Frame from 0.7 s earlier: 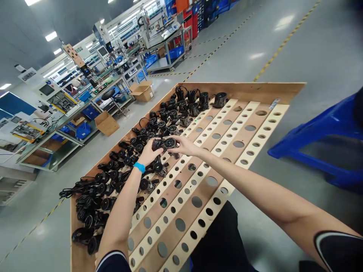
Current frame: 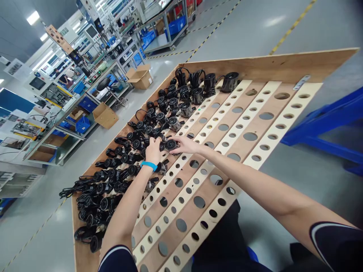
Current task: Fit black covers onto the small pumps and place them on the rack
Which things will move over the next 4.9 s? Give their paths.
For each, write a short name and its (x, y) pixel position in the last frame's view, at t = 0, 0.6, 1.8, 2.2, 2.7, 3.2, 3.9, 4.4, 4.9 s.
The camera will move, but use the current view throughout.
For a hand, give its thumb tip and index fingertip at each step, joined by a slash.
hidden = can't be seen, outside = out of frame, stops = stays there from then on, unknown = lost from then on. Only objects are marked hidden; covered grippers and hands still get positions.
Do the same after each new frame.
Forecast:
left hand: (166, 152)/(163, 142) (167, 157)/(162, 149) (168, 155)/(165, 145) (217, 137)/(209, 129) unknown
right hand: (170, 153)/(166, 142) (171, 155)/(165, 145) (183, 148)/(178, 140) (309, 200)/(289, 190) unknown

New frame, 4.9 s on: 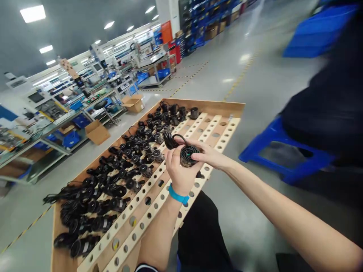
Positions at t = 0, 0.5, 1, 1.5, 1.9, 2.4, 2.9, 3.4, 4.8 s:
black pump with coiled cord: (189, 156) (190, 144) (175, 131) (169, 139) (169, 140) (168, 140) (168, 141) (169, 141) hidden
left hand: (200, 157)/(187, 146) (188, 152)/(174, 137) (165, 136)/(161, 134) (160, 145)/(158, 141) (159, 145)/(157, 143) (159, 148)/(157, 145) (156, 150)/(158, 147) (153, 150)/(157, 146) unknown
right hand: (189, 154)/(175, 140) (186, 152)/(185, 139) (174, 138)/(168, 130) (169, 145)/(164, 139) (171, 145)/(164, 140) (167, 145)/(165, 137) stops

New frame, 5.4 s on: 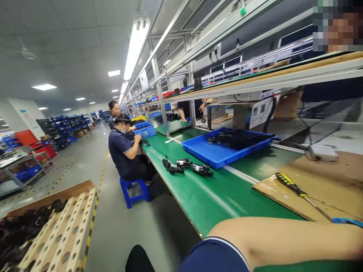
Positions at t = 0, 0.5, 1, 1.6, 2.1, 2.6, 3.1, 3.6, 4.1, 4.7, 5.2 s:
black pump with coiled cord: (282, 230) (136, 197) (39, 235) (19, 230) (26, 234) (34, 240) (37, 240) (38, 241) (36, 242) (38, 240) (39, 240)

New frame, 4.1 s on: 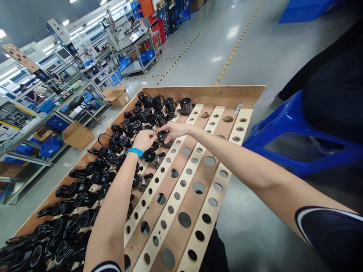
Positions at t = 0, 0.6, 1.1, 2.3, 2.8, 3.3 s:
black pump with coiled cord: (163, 137) (164, 136) (165, 136) (149, 158) hidden hidden

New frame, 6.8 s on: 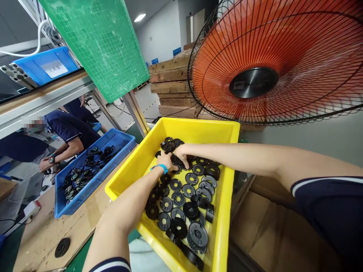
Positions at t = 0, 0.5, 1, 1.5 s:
handful of black round covers: (169, 157) (164, 163) (65, 225) (63, 209)
left hand: (179, 170)/(172, 158) (169, 166)/(163, 158) (68, 220)/(59, 223) (83, 204)/(79, 203)

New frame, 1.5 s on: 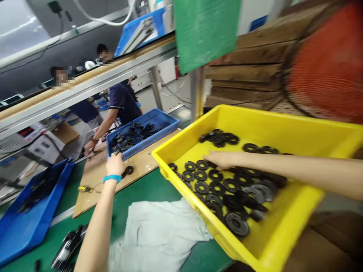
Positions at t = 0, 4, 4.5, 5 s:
handful of black round covers: (118, 156) (122, 170) stops
handful of black round covers: hidden (213, 141) (113, 156) (111, 174)
handful of black round covers: hidden (226, 145) (188, 127) (128, 169)
left hand: (131, 158)/(128, 157) (220, 145)/(215, 138) (119, 162)/(118, 151) (116, 177)/(115, 175)
right hand: (218, 169)/(206, 163) (212, 144)/(215, 143) (186, 134)/(184, 128) (117, 177)/(120, 172)

